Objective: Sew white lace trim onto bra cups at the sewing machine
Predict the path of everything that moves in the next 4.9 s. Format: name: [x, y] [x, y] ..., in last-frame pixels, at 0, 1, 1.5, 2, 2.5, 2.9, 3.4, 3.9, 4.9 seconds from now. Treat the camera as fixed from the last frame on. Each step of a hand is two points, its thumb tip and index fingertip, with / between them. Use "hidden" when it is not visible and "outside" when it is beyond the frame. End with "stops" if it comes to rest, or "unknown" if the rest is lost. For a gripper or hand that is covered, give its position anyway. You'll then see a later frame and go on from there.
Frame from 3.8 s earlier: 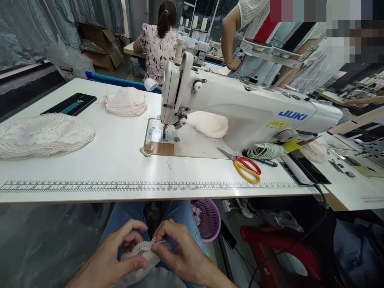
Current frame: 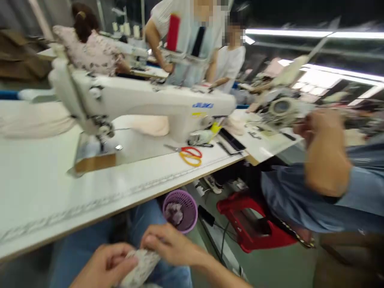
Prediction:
white lace cup piece: [139, 267] [118, 286] [127, 278] [123, 274] [119, 269] [115, 282] [120, 277] [116, 279] [120, 274]
red and yellow scissors: [187, 154] [187, 154] [187, 154] [182, 153] [179, 210] [160, 259] [161, 257] [158, 256] [162, 245]
left hand: [138, 262]/[135, 275] [124, 271]/[123, 286] [131, 264]/[130, 279] unknown
right hand: [140, 233]/[143, 248] [125, 275]/[132, 270] [132, 270]/[135, 266] [186, 155]/[182, 154] [171, 220]/[169, 195] [167, 278]/[158, 245] [168, 278]/[164, 251] [167, 281]/[160, 250] [164, 270]/[164, 242]

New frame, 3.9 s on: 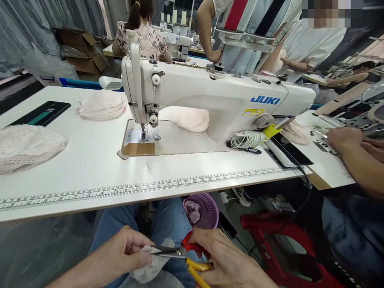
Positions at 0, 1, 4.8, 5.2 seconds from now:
white lace cup piece: [151, 264] [154, 260] hidden [122, 156]
red and yellow scissors: [186, 256] [192, 248] [226, 159] [226, 159]
right hand: [195, 287]/[190, 252] [194, 276]/[194, 246] [204, 120]/[195, 122] unknown

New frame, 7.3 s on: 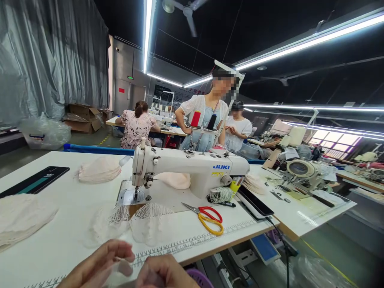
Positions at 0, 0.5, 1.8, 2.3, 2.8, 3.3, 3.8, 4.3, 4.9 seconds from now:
white lace cup piece: [149, 223] [154, 216] [178, 209] [186, 209] [178, 211] [170, 214] stops
sheer white mesh lining: [120, 274] [154, 229] hidden hidden [187, 201] [155, 251] outside outside [100, 216]
right hand: outside [169, 207]/[169, 210] [190, 196]/[186, 196] [175, 179]/[176, 175] [200, 182]/[198, 189] [156, 254]/[159, 227] [134, 262]/[139, 285] outside [130, 209]/[119, 211]

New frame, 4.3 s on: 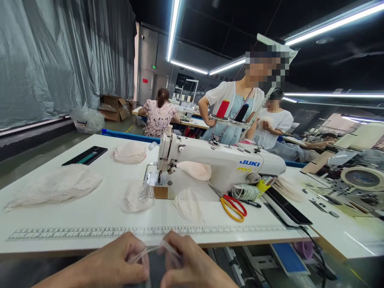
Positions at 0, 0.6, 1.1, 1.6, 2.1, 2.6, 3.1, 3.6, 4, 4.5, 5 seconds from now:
white lace cup piece: [137, 197] [137, 197] [137, 197] [147, 200] [151, 200] [154, 201] [153, 196] [157, 196] [160, 194] [163, 187] [161, 186]
sheer white mesh lining: [154, 264] [135, 190] [136, 194] [144, 201] [149, 200] hidden hidden hidden hidden hidden hidden
left hand: [147, 272]/[139, 279] [131, 176]/[137, 183] [127, 185]/[136, 189] [135, 190]/[145, 189] [143, 185]/[143, 186] [154, 188]/[153, 191] [152, 180]/[157, 180] [156, 185]/[159, 185] [156, 177]/[159, 182] [158, 188]/[161, 194] [158, 188]/[162, 193]
right hand: [157, 275]/[165, 257] [158, 189]/[149, 188] [150, 195]/[147, 197] [157, 204]/[162, 195] [171, 188]/[170, 181] [164, 190]/[163, 188] [157, 191]/[161, 188] [158, 191]/[164, 183] [161, 189]/[164, 179] [167, 188]/[164, 194] [168, 192]/[169, 199]

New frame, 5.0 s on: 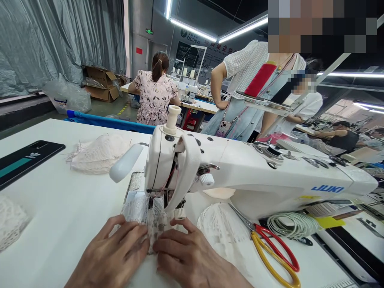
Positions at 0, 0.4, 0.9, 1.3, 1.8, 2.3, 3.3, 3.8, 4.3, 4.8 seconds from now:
white lace cup piece: [150, 220] [146, 220] [144, 221] [144, 219] [144, 196] [140, 198] [124, 246] [111, 286] hidden hidden
left hand: [140, 244]/[151, 243] [136, 257]/[153, 247] [135, 262]/[151, 246] [136, 261]/[155, 249] [148, 219]/[155, 211] [141, 230]/[149, 224] unknown
right hand: [161, 252]/[163, 267] [161, 255]/[166, 268] [155, 261]/[161, 266] outside/[156, 253] [149, 240]/[162, 218] [166, 257]/[157, 224] outside/[139, 247] outside/[137, 239] unknown

